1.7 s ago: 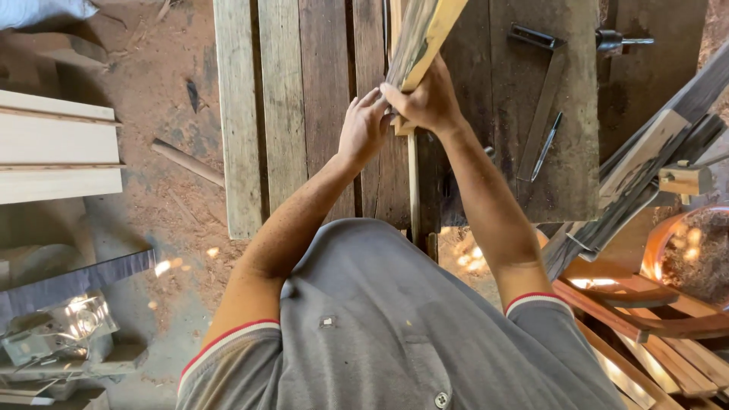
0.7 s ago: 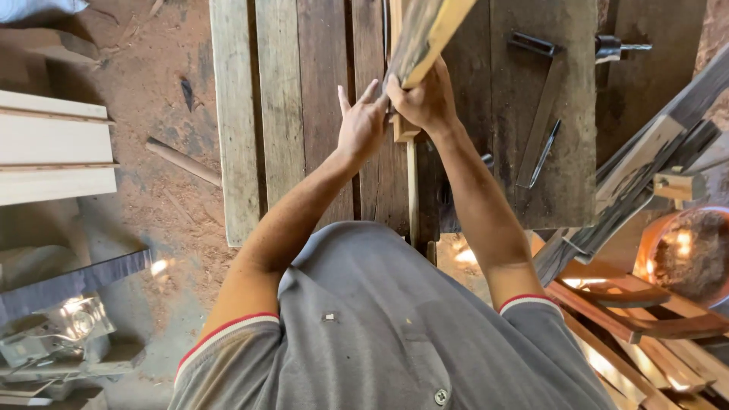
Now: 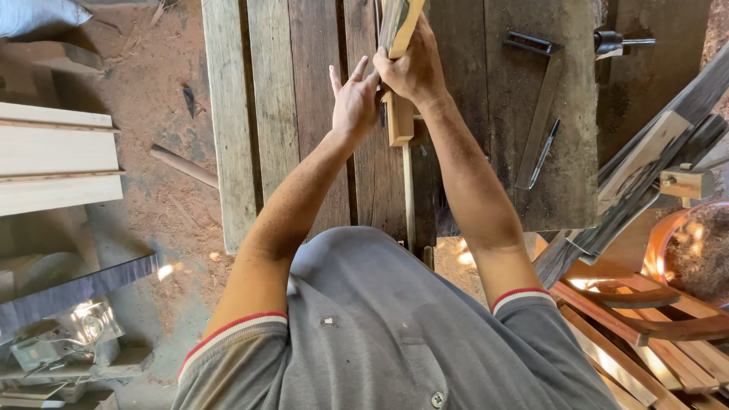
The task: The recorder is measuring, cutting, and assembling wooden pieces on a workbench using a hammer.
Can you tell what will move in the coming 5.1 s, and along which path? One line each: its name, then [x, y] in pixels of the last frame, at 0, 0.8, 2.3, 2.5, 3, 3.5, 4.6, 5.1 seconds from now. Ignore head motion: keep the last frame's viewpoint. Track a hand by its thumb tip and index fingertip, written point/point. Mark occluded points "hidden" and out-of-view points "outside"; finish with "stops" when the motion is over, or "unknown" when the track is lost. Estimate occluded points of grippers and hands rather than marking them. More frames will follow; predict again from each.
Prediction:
grey and yellow streaked wooden board: [400, 25] [396, 14] [395, 3] [394, 2] outside outside outside outside
left hand: [379, 93]/[381, 70] [372, 79]/[381, 52] [378, 68]/[383, 44] [378, 65]/[382, 41] [378, 60]/[381, 44] [381, 57]/[379, 42] [372, 34]/[380, 16] [376, 20]/[378, 4]
right hand: [384, 49]/[390, 13] [383, 32]/outside [383, 18]/outside [383, 15]/[387, 2] [381, 11]/outside [382, 7]/outside outside outside

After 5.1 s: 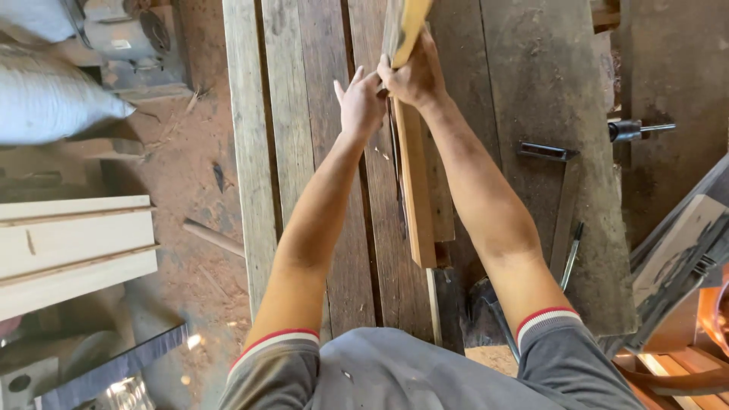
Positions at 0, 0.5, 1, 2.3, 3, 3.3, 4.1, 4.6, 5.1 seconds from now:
grey and yellow streaked wooden board: [404, 28] [257, 310] outside [262, 350] outside stops
black-handled claw hammer: [492, 313] [492, 313] [492, 313] [492, 313] outside outside [477, 394] outside [497, 399]
left hand: [385, 93]/[386, 78] [262, 188]/[271, 165] [314, 229]/[294, 190] [339, 239]/[306, 216] [447, 355]/[417, 323] [449, 356]/[418, 322] [452, 353]/[423, 325] [454, 354]/[415, 318] [336, 297]/[312, 280]
right hand: [388, 56]/[395, 18] [299, 221]/[276, 217] [316, 316]/[329, 258] [523, 319]/[539, 291] outside outside [469, 346]/[462, 345] [498, 380]/[505, 371] [505, 329]/[520, 307]

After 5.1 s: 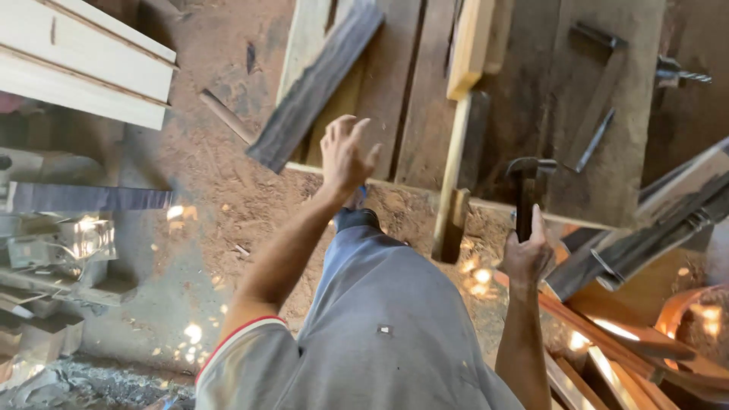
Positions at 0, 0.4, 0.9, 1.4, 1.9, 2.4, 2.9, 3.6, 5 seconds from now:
grey and yellow streaked wooden board: [316, 87] [323, 83] [368, 59] [380, 54] [528, 63] [541, 5] [473, 4] outside [427, 159]
black-handled claw hammer: [525, 199] [509, 162] stops
left hand: [372, 146]/[358, 117] [330, 119]/[306, 79] [361, 102]/[359, 76] [372, 106]/[370, 74] [424, 151]/[436, 88] [429, 105]/[432, 72] [434, 73]/[432, 70] [438, 63]/[435, 63] [420, 148]/[441, 147]
right hand: [515, 229]/[537, 204] [499, 210]/[527, 197] [452, 178]/[479, 159] [438, 180]/[464, 158] [441, 120]/[475, 79] [475, 29]/outside [454, 22]/outside [457, 5]/outside [431, 211]/[438, 184]

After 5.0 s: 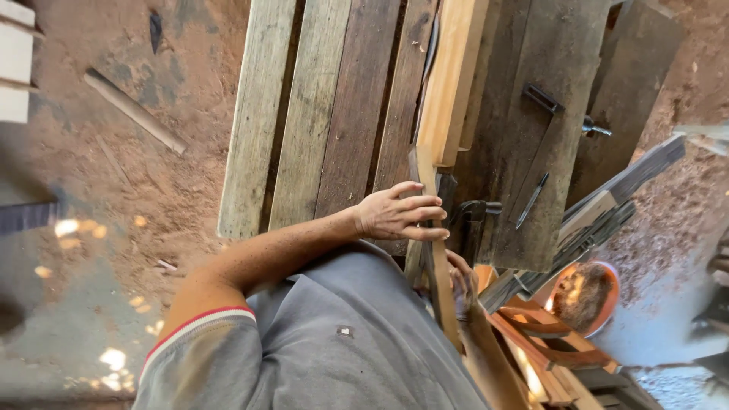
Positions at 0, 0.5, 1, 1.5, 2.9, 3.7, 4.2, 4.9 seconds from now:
grey and yellow streaked wooden board: [434, 245] [391, 188] [279, 120] [293, 125] [293, 125] [313, 141] [542, 172] [480, 89]
black-handled claw hammer: [468, 233] [468, 233] [473, 235] [373, 291] [387, 286] [494, 273] [587, 306] [587, 306]
left hand: [421, 225]/[447, 233] [322, 194]/[329, 149] [264, 170]/[228, 124] [403, 221]/[452, 217] [413, 225]/[440, 219] [320, 176]/[296, 132] [435, 212]/[433, 163] [420, 134]/[427, 116]
right hand: [428, 278]/[443, 266] [469, 255]/[498, 237] [455, 264]/[469, 260] [364, 313]/[376, 298] [373, 307]/[380, 293] [476, 282]/[485, 278] [458, 207]/[520, 141] [458, 95]/[483, 71]

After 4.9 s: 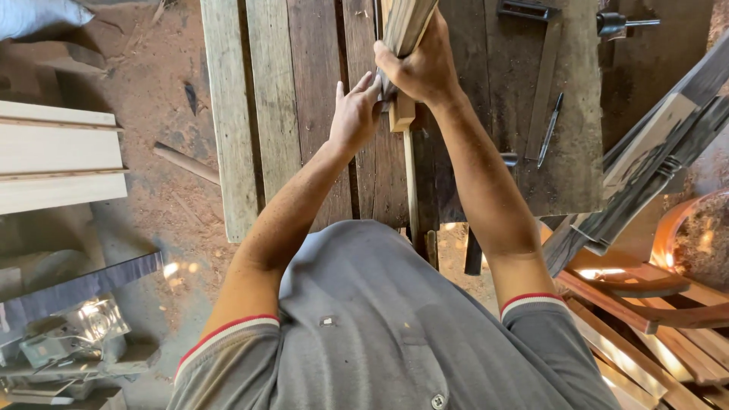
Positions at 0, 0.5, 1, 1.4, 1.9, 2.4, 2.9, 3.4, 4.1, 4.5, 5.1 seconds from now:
grey and yellow streaked wooden board: [407, 32] [405, 25] [405, 13] outside [421, 65] [414, 212] [400, 225] [429, 221] [408, 16] [401, 9] [422, 8]
left hand: [381, 101]/[383, 81] [381, 95]/[386, 81] [385, 85]/[384, 74] [385, 81]/[386, 69] [383, 119]/[380, 84] [395, 161]/[406, 139] [392, 184]/[414, 180] [399, 170]/[394, 136] [382, 92]/[381, 81] [387, 81]/[379, 77] [389, 108]/[387, 89]
right hand: [384, 47]/[397, 11] [390, 42]/[400, 5] [392, 31]/outside [391, 23]/outside [388, 100]/[389, 77] [397, 226]/[419, 206] [403, 250]/[417, 253] [402, 215]/[416, 197] [391, 42]/[393, 25] [388, 25]/outside [390, 70]/[385, 53]

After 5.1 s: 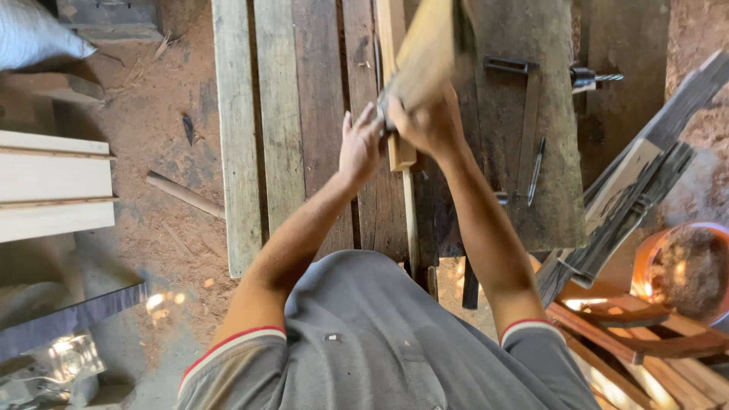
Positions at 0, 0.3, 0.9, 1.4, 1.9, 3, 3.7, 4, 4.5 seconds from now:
grey and yellow streaked wooden board: [426, 55] [435, 241] [411, 248] [411, 252] [468, 101] [404, 55] [406, 49] [406, 48] [406, 34]
left hand: [390, 137]/[389, 121] [400, 191]/[410, 156] [396, 222]/[413, 224] [398, 224]/[413, 228] [388, 150]/[385, 128] [390, 107]/[382, 95] [392, 102]/[386, 87] [391, 102]/[388, 82] [391, 98]/[389, 80]
right hand: [397, 104]/[393, 89] [397, 235]/[413, 211] [417, 287]/[421, 292] [411, 286]/[415, 294] [409, 137]/[408, 106] [393, 66]/[406, 37] [394, 61]/[406, 33] [395, 61]/[409, 28] [393, 53]/[414, 7]

